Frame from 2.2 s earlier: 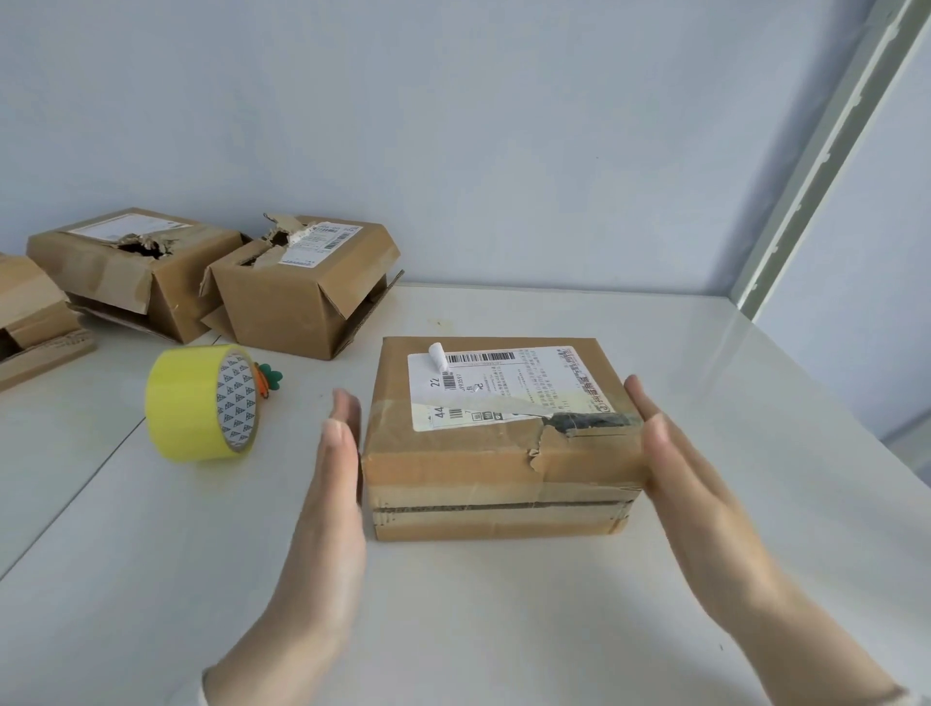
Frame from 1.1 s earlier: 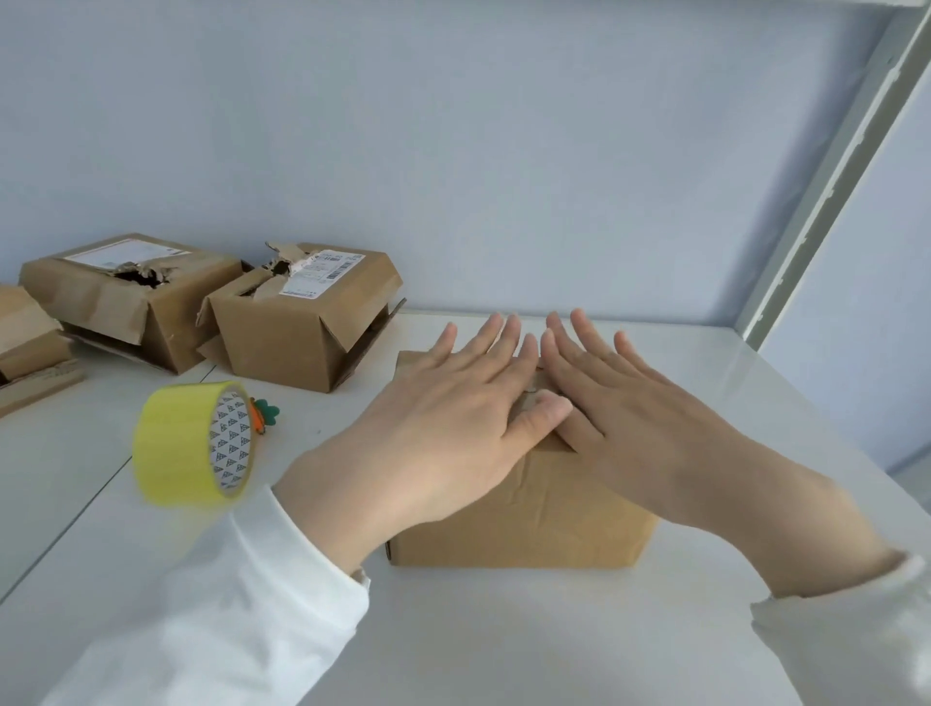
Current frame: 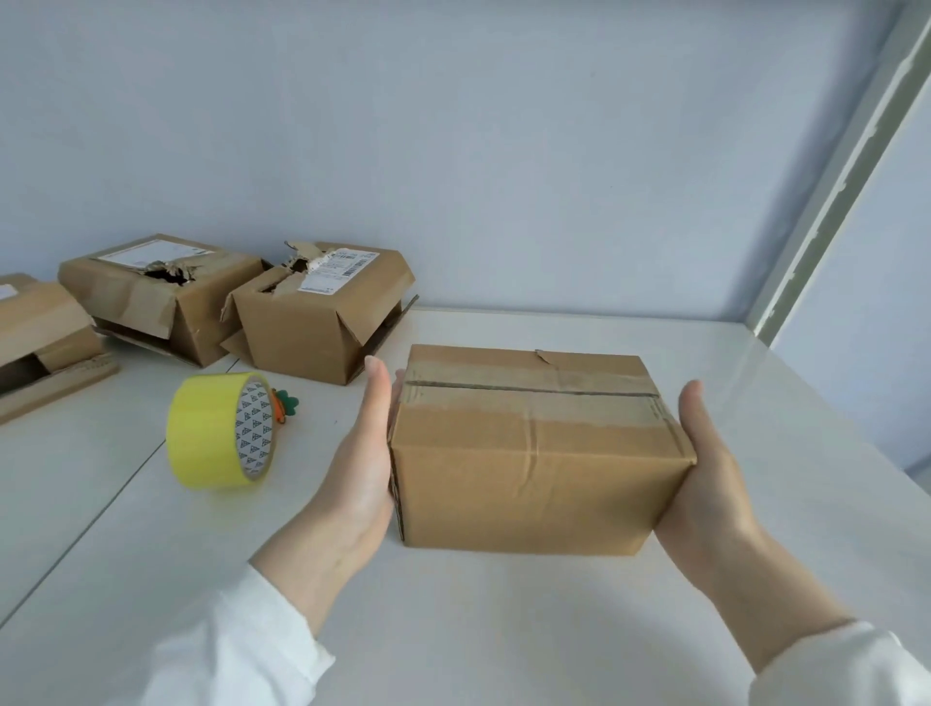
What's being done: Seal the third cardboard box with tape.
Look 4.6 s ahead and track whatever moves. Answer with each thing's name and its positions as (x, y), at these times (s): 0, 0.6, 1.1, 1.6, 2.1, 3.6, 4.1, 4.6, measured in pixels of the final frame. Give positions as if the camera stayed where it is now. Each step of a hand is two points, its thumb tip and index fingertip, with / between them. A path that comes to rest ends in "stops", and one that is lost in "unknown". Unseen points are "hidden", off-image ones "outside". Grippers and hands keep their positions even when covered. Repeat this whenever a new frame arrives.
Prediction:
taped cardboard box with label: (532, 448) (543, 442) (512, 445) (506, 446) (523, 465) outside hidden hidden
left hand: (377, 349)/(462, 367) (429, 368)/(455, 364) (400, 468)/(374, 387) (456, 420)/(496, 404) (422, 365)/(499, 383) outside/(759, 620) unknown
right hand: (684, 374)/(598, 390) (659, 385)/(593, 393) (712, 475)/(646, 407) (649, 402)/(572, 432) (620, 396)/(544, 395) outside unknown

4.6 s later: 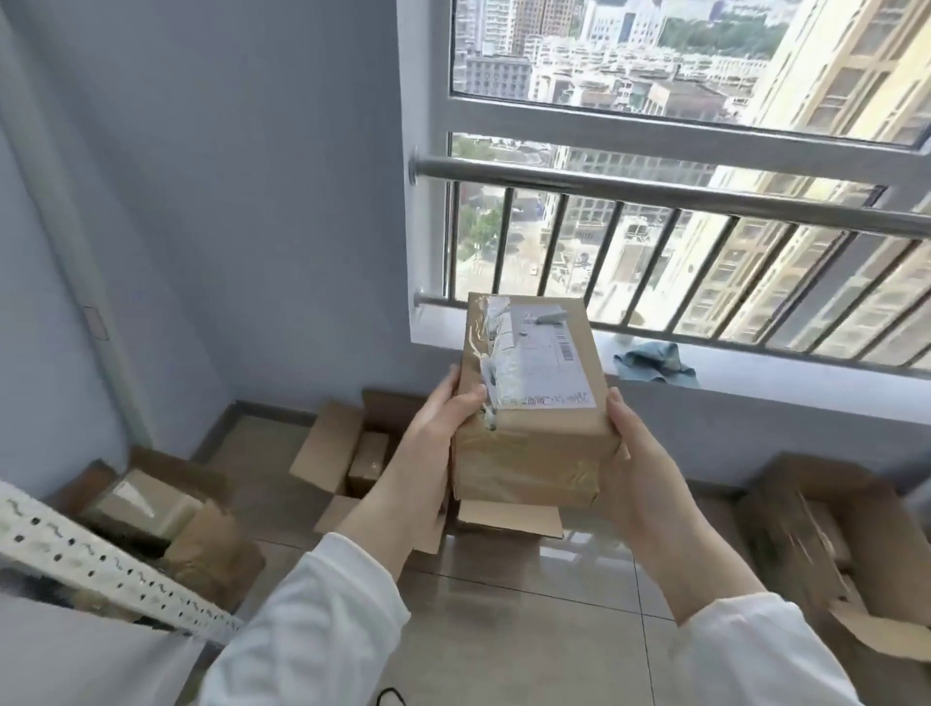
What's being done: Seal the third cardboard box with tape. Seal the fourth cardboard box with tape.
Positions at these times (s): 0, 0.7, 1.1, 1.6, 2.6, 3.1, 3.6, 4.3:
taped cardboard box with label: (529, 397) (454, 346) (403, 360) (399, 428) (420, 462) (416, 450) (416, 450) hidden
left hand: (494, 391)/(474, 360) (432, 328)/(425, 332) (381, 351)/(376, 352) (380, 422)/(378, 421) (403, 477)/(399, 466) (397, 434)/(393, 436) (361, 377)/(359, 376) outside
right hand: (602, 386)/(564, 376) (477, 332)/(479, 341) (415, 353)/(422, 358) (408, 429)/(415, 430) (425, 480)/(433, 477) (418, 438)/(430, 443) (381, 361)/(383, 364) (17, 403)/(19, 395)

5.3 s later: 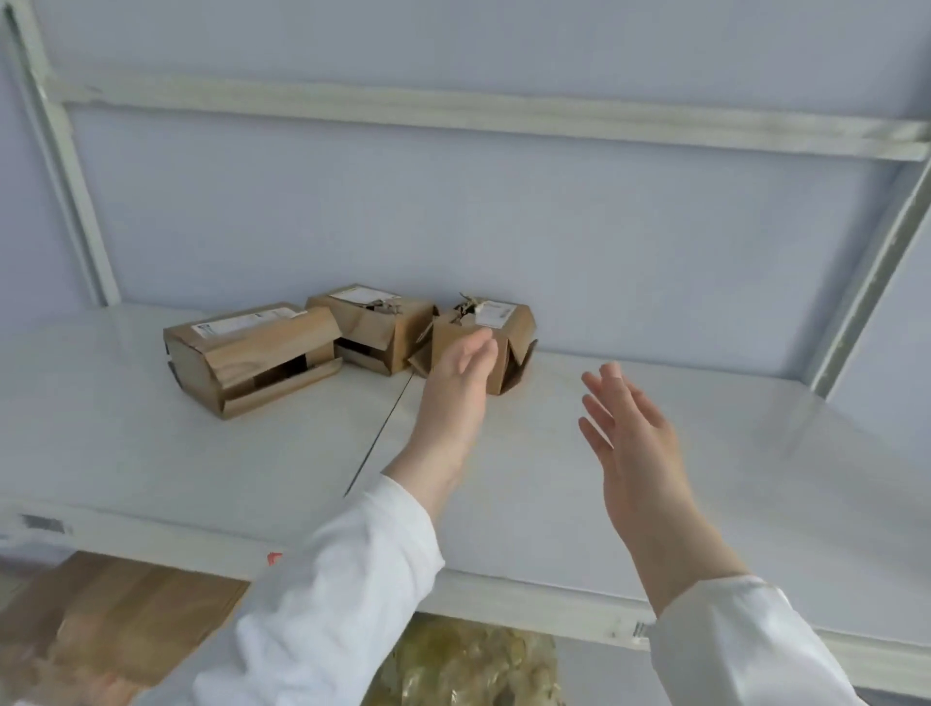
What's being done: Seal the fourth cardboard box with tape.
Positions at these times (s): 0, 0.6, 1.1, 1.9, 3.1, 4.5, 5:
open cardboard box with torn hole: (487, 344) (487, 344) (479, 343) (599, 344) (626, 453) stops
left hand: (492, 341)/(497, 323) (436, 283)/(431, 290) (453, 306)/(452, 320) (563, 304)/(569, 316) (593, 406)/(604, 391) (597, 386)/(589, 409) (591, 376)/(581, 357)
right hand: (602, 369)/(592, 372) (545, 309)/(555, 340) (502, 308)/(502, 329) (671, 310)/(684, 336) (618, 413)/(596, 390) (614, 418)/(603, 411) (612, 408)/(631, 366)

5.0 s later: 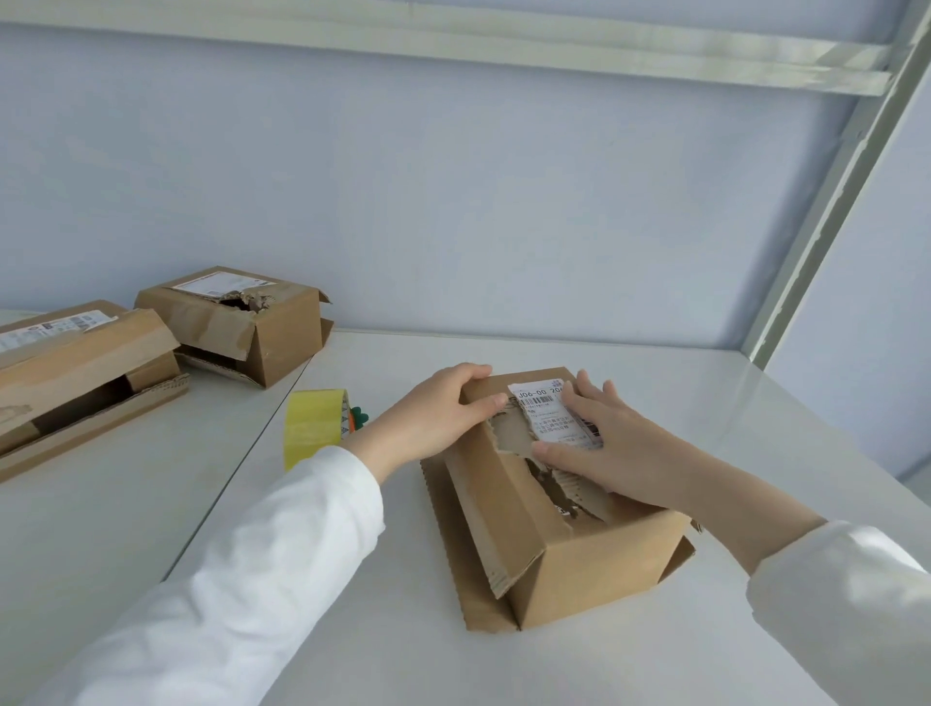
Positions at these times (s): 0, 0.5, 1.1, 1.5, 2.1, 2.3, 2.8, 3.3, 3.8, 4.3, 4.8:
open cardboard box with torn hole: (553, 498) (554, 500) (548, 500) (557, 498) (560, 495) (563, 496) (566, 497) (564, 497) (561, 498) (567, 496) (573, 498)
left hand: (503, 393)/(494, 363) (502, 392)/(494, 364) (505, 393)/(498, 359) (511, 415)/(533, 398) (514, 425)/(538, 392) (527, 421)/(545, 399) (529, 425)/(545, 406) (538, 444)/(547, 413) (534, 437)/(537, 431) (537, 450)/(552, 403) (552, 474)/(569, 414)
right hand: (526, 445)/(555, 375) (523, 448)/(538, 373) (528, 436)/(505, 413) (559, 443)/(553, 438) (572, 413)/(580, 425) (560, 427)/(558, 420) (596, 429)/(571, 425) (574, 434)/(561, 437) (570, 450)/(542, 428) (600, 467)/(558, 431) (612, 479)/(562, 443)

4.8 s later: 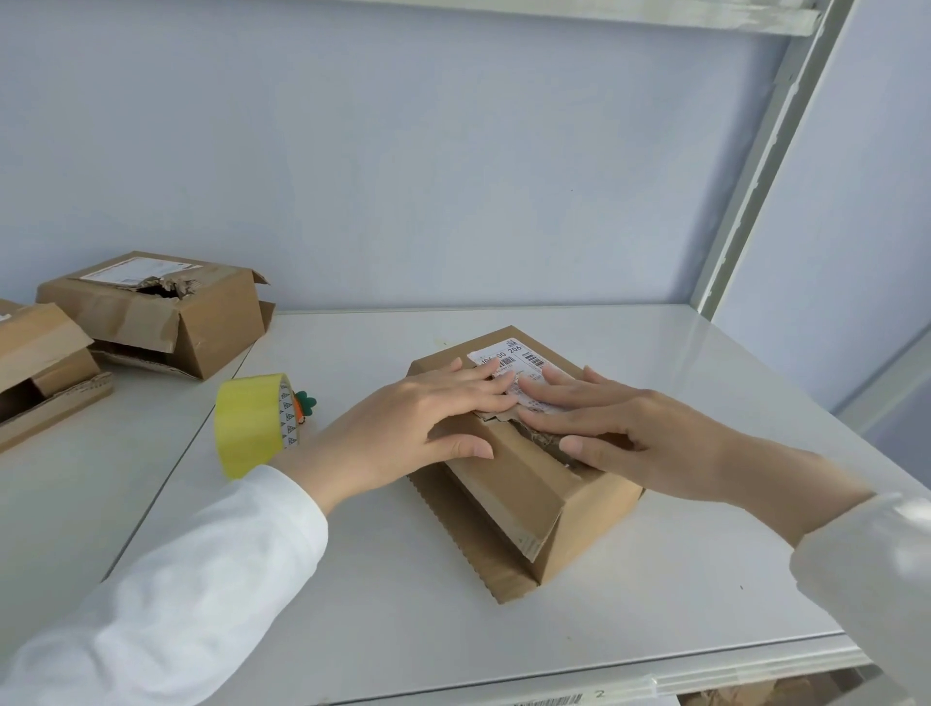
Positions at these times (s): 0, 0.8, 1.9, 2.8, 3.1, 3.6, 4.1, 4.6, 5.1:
open cardboard box with torn hole: (524, 463) (527, 458) (493, 454) (490, 453) (491, 450) (490, 445) (486, 439) (488, 441) (493, 430)
left hand: (500, 440)/(517, 378) (444, 429)/(440, 428) (470, 429)/(493, 441) (469, 436)/(494, 442) (484, 436)/(499, 434) (481, 439)/(499, 433) (477, 425)/(492, 418) (468, 404)/(486, 405) (450, 356)/(467, 380)
right hand: (559, 440)/(509, 408) (573, 492)/(544, 408) (516, 495)/(499, 413) (525, 504)/(491, 407) (522, 503)/(489, 408) (523, 500)/(489, 402) (499, 502)/(475, 370) (504, 492)/(471, 369) (482, 404)/(453, 346)

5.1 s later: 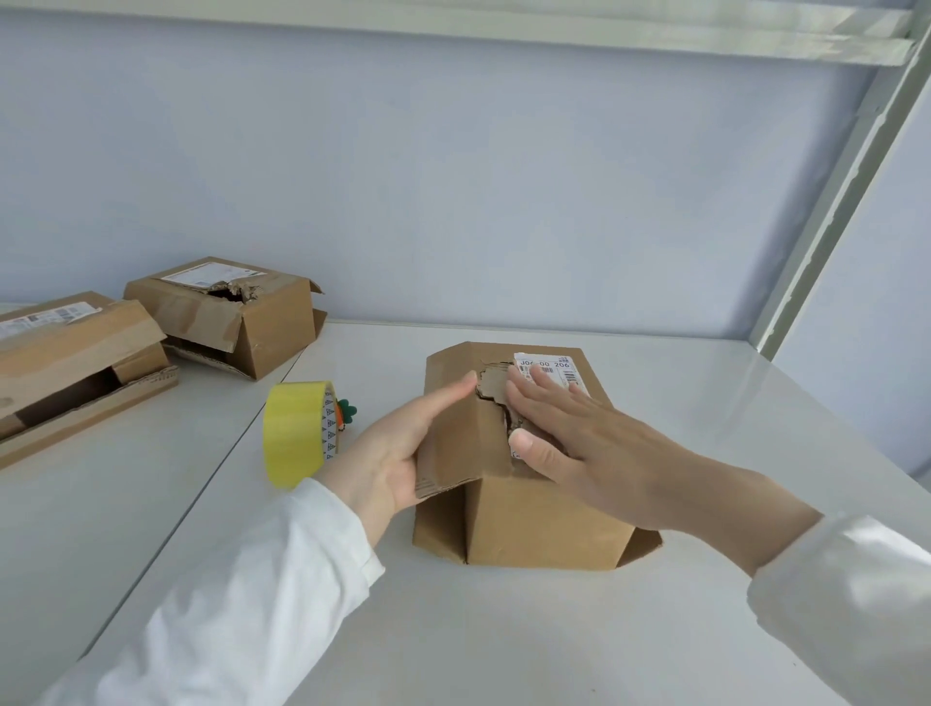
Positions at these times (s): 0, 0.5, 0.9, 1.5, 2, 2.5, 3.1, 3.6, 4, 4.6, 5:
yellow tape roll: (300, 432) (300, 432) (300, 432) (300, 432) (286, 453) (240, 511) (404, 373) (801, 461) (778, 510) (773, 466) (613, 407)
orange carrot-shaped cutter: (342, 415) (342, 415) (342, 415) (342, 415) (294, 400) (269, 422) (466, 238) (858, 349) (743, 570) (747, 550) (747, 550)
left hand: (489, 378)/(504, 403) (493, 389)/(490, 416) (493, 411)/(499, 425) (294, 331)/(294, 318) (293, 406)/(288, 378) (282, 451)/(275, 444) (462, 262)/(407, 304) (829, 349)/(788, 389) (775, 377)/(758, 398) (755, 358)/(724, 364) (665, 271)/(626, 242)
right hand: (519, 431)/(493, 368) (502, 457)/(487, 371) (506, 472)/(492, 368) (476, 360)/(470, 297) (321, 352)/(341, 338) (264, 431)/(271, 403) (453, 255)/(506, 236) (851, 314)/(822, 322) (725, 528)/(728, 532) (766, 313)/(779, 333) (614, 245)/(621, 261)

